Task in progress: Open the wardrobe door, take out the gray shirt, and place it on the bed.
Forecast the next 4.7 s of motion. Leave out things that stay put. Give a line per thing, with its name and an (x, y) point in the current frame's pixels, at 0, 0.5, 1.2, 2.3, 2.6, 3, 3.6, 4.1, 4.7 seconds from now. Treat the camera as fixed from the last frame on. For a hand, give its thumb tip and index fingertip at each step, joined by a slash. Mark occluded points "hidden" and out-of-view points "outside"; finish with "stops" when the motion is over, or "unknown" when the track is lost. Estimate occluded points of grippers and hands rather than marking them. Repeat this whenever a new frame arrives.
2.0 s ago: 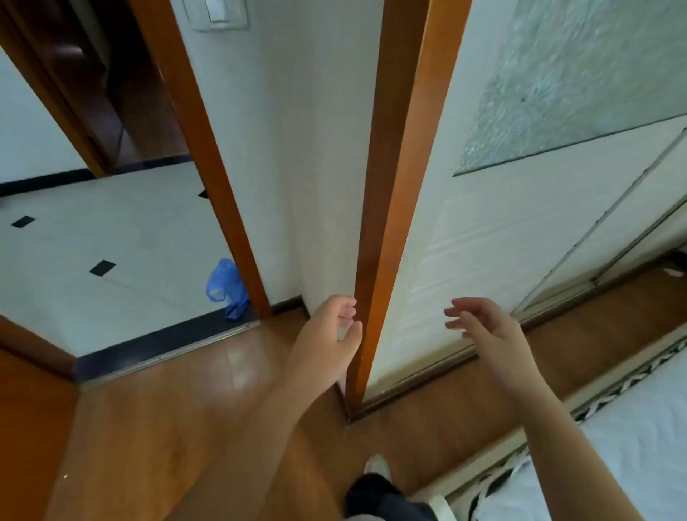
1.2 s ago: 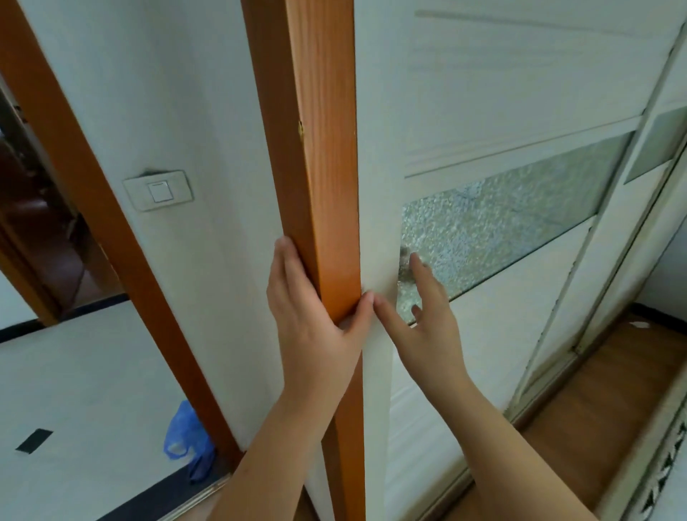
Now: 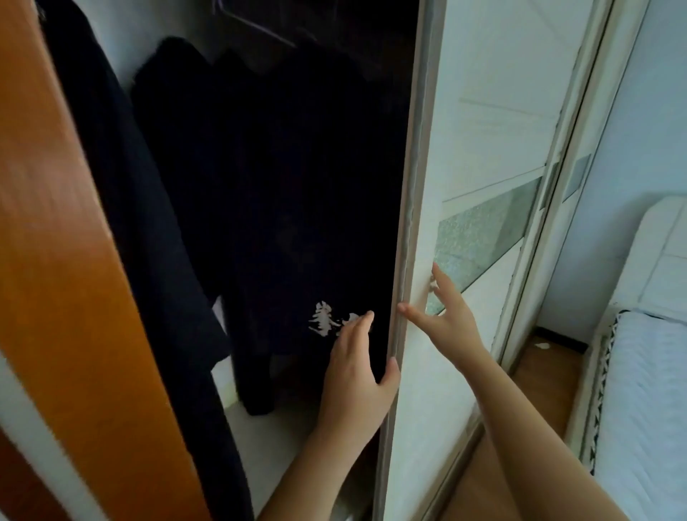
white sliding wardrobe door: (483, 231) (510, 215) (531, 198) (550, 154) stops
gray T-shirt on a blue hanger: hidden (404, 196) (404, 196) (404, 196) (404, 196) (404, 196) (396, 181) (403, 171) (467, 248)
left hand: (395, 351)/(376, 302) (459, 303)/(440, 273) (501, 273)/(481, 245) (431, 207)/(427, 190) (378, 170)/(374, 151) (369, 96)/(357, 75) (356, 92)/(341, 82) (352, 96)/(340, 87) (450, 149)/(448, 135)
right hand: (396, 304)/(429, 258) (445, 268)/(465, 242) (483, 239)/(501, 221) (452, 201)/(452, 194) (404, 174)/(405, 160) (413, 95)/(410, 81) (403, 78)/(408, 86) (440, 49)/(440, 55) (541, 118)/(538, 121)

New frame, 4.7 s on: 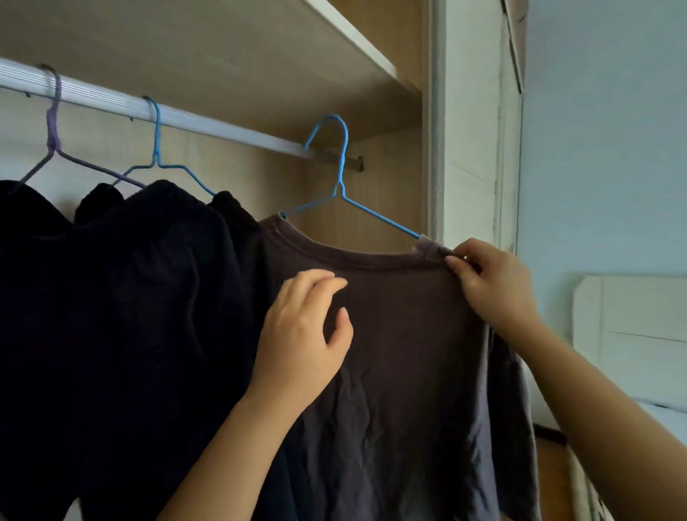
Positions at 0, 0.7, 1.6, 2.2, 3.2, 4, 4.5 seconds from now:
gray T-shirt on a blue hanger: (403, 403) outside hidden hidden hidden hidden hidden
left hand: (343, 307)/(343, 284) outside unknown
right hand: (449, 254)/(448, 256) outside unknown

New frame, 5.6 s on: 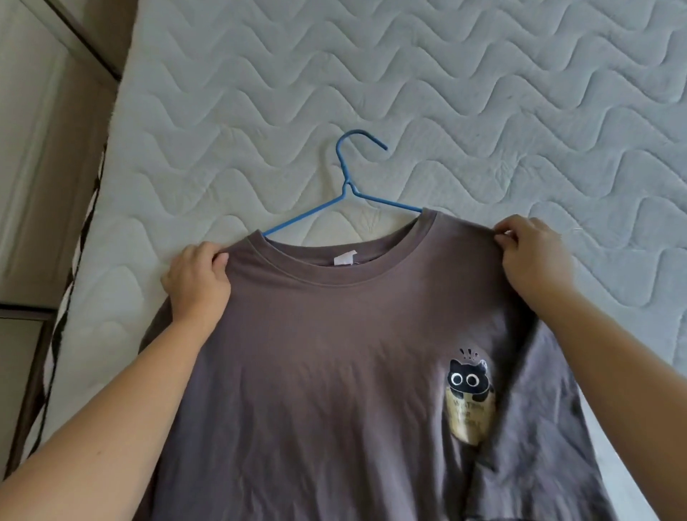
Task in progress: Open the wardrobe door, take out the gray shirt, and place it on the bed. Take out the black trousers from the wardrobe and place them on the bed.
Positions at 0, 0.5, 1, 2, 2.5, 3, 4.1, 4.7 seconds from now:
gray T-shirt on a blue hanger: (360, 403) (373, 480) stops
left hand: (215, 254)/(212, 254) (242, 315)/(220, 286) outside unknown
right hand: (504, 232)/(498, 228) (558, 346)/(564, 314) outside unknown

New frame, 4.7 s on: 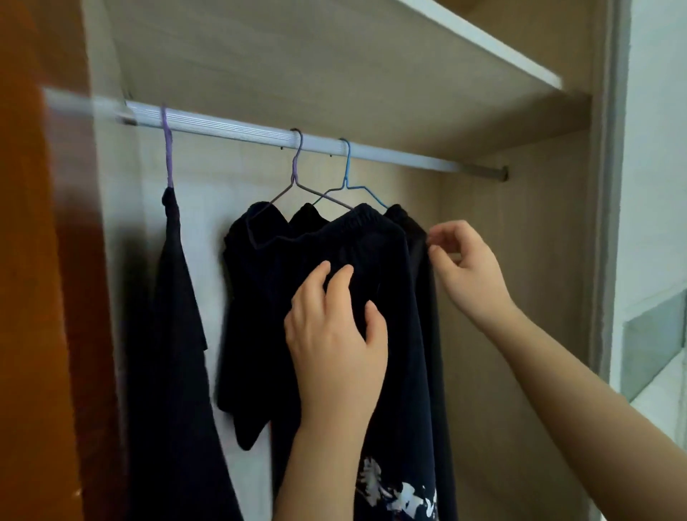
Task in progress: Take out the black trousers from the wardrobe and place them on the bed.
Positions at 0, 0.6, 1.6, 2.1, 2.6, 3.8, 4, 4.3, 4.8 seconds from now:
black trousers on a blue hanger: (432, 349) (424, 304) (446, 319) (539, 464) hidden hidden hidden hidden hidden
left hand: (367, 303)/(347, 267) (395, 243)/(387, 237) (374, 249)/(367, 233) (432, 338)/(428, 315) (608, 504)/(566, 414) unknown
right hand: (432, 246)/(424, 234) (394, 212)/(401, 219) (481, 200)/(485, 213) (665, 298)/(672, 329) unknown

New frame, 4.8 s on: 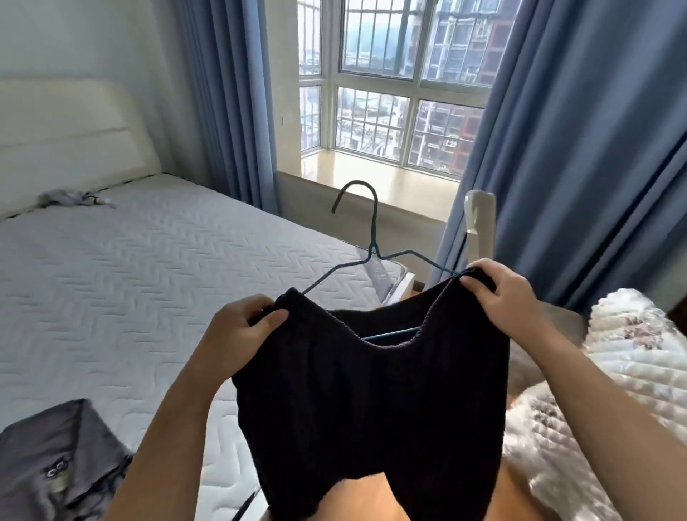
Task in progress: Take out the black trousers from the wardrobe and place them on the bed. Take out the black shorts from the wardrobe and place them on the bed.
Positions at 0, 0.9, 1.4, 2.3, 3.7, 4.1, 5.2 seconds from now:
black trousers on a blue hanger: (376, 419) (248, 351) (222, 362) (229, 407) (224, 412) stops
left hand: (286, 308)/(286, 320) (108, 236)/(107, 241) (85, 278)/(87, 287) (110, 355)/(105, 364) (190, 449)/(191, 433) (217, 472)/(221, 458) outside
right hand: (460, 277)/(461, 272) (248, 186)/(246, 187) (194, 233)/(191, 232) (191, 302)/(191, 302) (273, 329)/(266, 328) (297, 349)/(290, 350) outside

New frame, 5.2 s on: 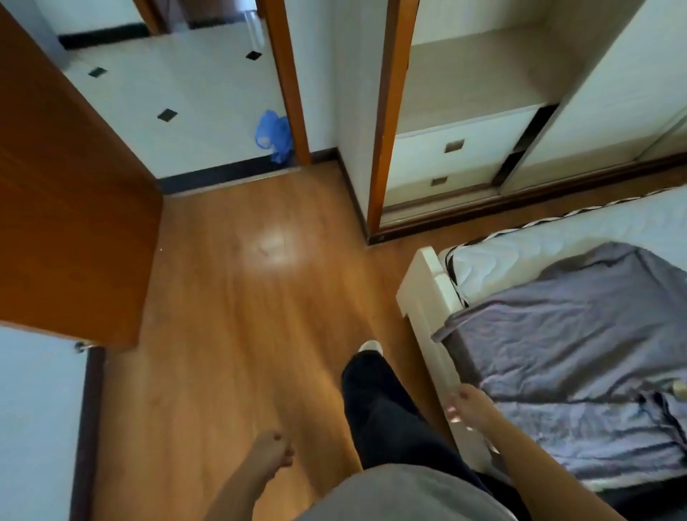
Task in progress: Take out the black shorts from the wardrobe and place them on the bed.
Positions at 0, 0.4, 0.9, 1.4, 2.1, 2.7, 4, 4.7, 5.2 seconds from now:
black printed shorts on a purple hanger: hidden outside outside outside outside outside outside (558, 17) (539, 157)
left hand: (286, 432)/(292, 437) (312, 214)/(317, 222) outside outside outside outside outside outside (597, 15)/(592, 13)
right hand: (452, 396)/(448, 400) (469, 249)/(462, 250) (524, 48)/(521, 33) outside outside outside outside outside (674, 85)/(680, 94)

